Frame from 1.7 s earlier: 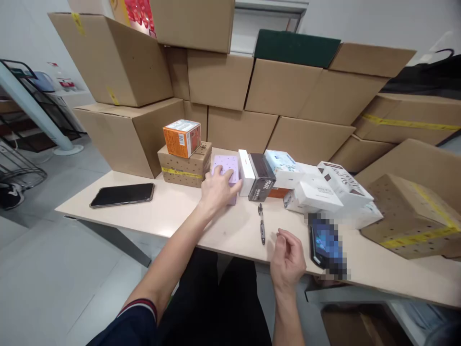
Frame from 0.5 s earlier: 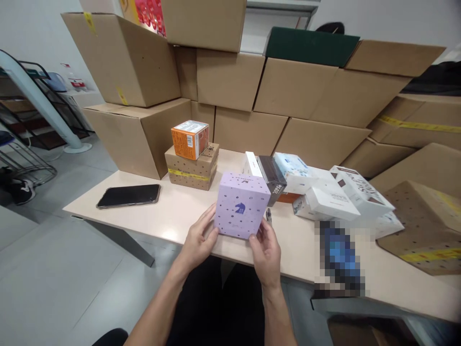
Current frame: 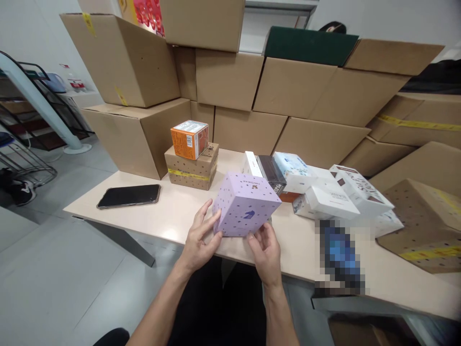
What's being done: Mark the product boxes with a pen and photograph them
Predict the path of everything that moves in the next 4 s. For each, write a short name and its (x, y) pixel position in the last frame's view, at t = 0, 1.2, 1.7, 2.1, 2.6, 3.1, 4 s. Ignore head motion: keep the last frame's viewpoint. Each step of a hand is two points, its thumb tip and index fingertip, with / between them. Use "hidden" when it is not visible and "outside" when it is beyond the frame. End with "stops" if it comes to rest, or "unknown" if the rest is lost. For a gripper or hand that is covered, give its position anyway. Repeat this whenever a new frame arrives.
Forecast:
purple dotted box: (245, 205) (240, 219) (244, 219) (246, 217) (242, 214) (242, 213) (246, 217)
black pen: hidden (270, 222) (301, 221) (304, 207) (280, 199) (277, 199) (315, 215)
left hand: (220, 231)/(221, 211) (240, 250)/(246, 231) (251, 246)/(256, 234) (257, 245)/(259, 233) stops
right hand: (249, 232)/(255, 217) (268, 226)/(274, 228) (293, 223)/(296, 222) (287, 198)/(280, 199) (261, 198)/(257, 201) (258, 199)/(254, 202) (298, 207)/(287, 207)

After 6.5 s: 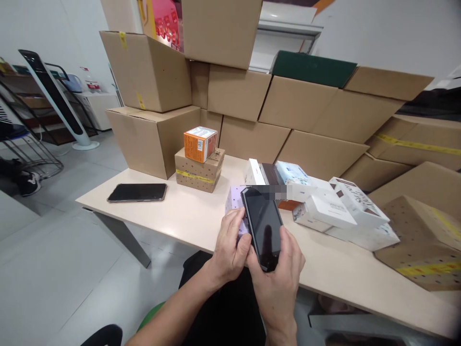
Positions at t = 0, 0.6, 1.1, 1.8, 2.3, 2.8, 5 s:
purple dotted box: (236, 202) (235, 200) (237, 202) (247, 206) (233, 179) (227, 179) (227, 179)
flat white power bank box: (254, 173) (254, 173) (254, 173) (254, 173) (254, 173) (261, 171) (233, 217)
rugged black handheld phone: (264, 227) (263, 225) (267, 225) (346, 278) (341, 262) stops
left hand: (246, 237)/(244, 210) (246, 234)/(246, 208) (247, 235)/(245, 207) (261, 232)/(256, 220) (239, 198)/(237, 187) (255, 198)/(266, 182) (205, 207)/(200, 201)
right hand: (250, 245)/(282, 226) (249, 246)/(282, 225) (253, 246)/(289, 227) (332, 280)/(364, 284) (323, 262)/(348, 263) (301, 251)/(307, 244) unknown

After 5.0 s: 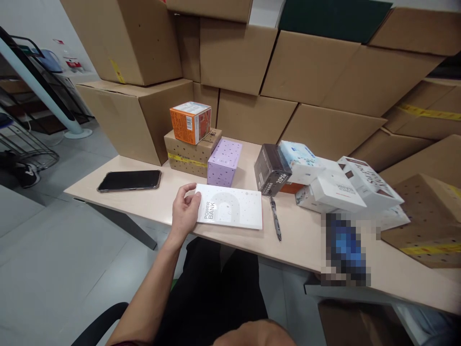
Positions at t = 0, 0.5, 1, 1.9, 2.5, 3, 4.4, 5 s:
black pen: (276, 218) (276, 218) (275, 213) (307, 226) (298, 205) (273, 197) (274, 194) (287, 211)
left hand: (201, 194)/(197, 187) (200, 193)/(196, 187) (202, 194)/(198, 186) (203, 215)/(214, 207) (215, 226)/(224, 220) (247, 226)/(247, 212) (245, 225)/(245, 215) (245, 225)/(244, 217)

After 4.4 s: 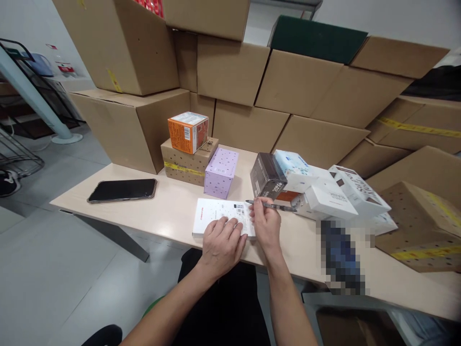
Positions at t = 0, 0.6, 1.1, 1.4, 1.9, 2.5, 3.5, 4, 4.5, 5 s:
flat white power bank box: (225, 217) (228, 219) (228, 219) (228, 218) (221, 217) (215, 215) stops
black pen: (272, 206) (284, 221) (285, 225) stops
rugged black handheld phone: (341, 255) (341, 255) (337, 251) (336, 250) (261, 229) (254, 230) stops
left hand: (243, 235)/(243, 225) (244, 235)/(242, 228) (242, 236)/(242, 227) (242, 236)/(242, 227) (234, 234)/(237, 214) (234, 228)/(232, 204) (235, 229)/(235, 206) (235, 232)/(241, 212) stops
right hand: (258, 199)/(253, 203) (280, 224)/(285, 229) (319, 250)/(352, 254) (322, 250)/(354, 254) (248, 242)/(279, 231) (246, 246)/(270, 232) (246, 243)/(272, 228) stops

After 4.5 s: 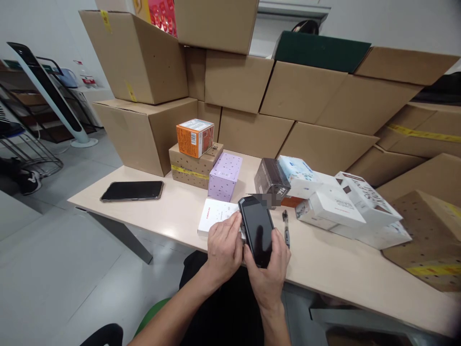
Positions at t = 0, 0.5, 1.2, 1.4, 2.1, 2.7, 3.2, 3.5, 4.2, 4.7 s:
flat white power bank box: (220, 216) (220, 216) (234, 222) (233, 222) (235, 223) (228, 214) (222, 155) (228, 147) (226, 151) (226, 151)
dark brown snack box: (272, 180) (272, 180) (272, 180) (272, 180) (272, 180) (272, 180) (272, 180) (272, 180) (272, 175) (250, 218)
rugged black handheld phone: (258, 230) (257, 230) (293, 246) (330, 270) (343, 273) (356, 277) stops
left hand: (237, 235)/(243, 214) (238, 235)/(243, 214) (237, 235)/(244, 216) (238, 236)/(248, 220) (216, 239)/(222, 210) (205, 218)/(202, 199) (216, 179)/(199, 148) (231, 164)/(225, 139) (277, 194)/(272, 184) (222, 228)/(216, 201)
right hand: (248, 245)/(275, 231) (248, 245)/(274, 230) (276, 260)/(314, 247) (311, 276)/(351, 267) unknown

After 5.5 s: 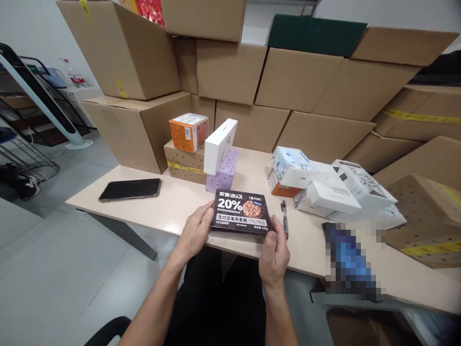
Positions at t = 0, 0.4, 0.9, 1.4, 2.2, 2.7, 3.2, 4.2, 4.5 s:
dark brown snack box: (241, 211) (241, 212) (242, 213) (249, 224) (251, 220) stops
black pen: (285, 218) (285, 218) (285, 218) (285, 218) (283, 213) (294, 215) (303, 204) (290, 205) (290, 204)
left hand: (212, 209)/(216, 200) (214, 235)/(218, 198) (218, 236)/(226, 205) (223, 240)/(218, 198) (226, 197)/(225, 193) (258, 242)/(257, 227) (260, 243)/(257, 223) stops
right hand: (270, 234)/(273, 217) (269, 237)/(275, 218) (264, 245)/(275, 217) (270, 242)/(281, 225) (282, 220)/(285, 222) (296, 219)/(301, 208) (293, 202)/(294, 208) (275, 201)/(270, 205) (275, 201)/(270, 205)

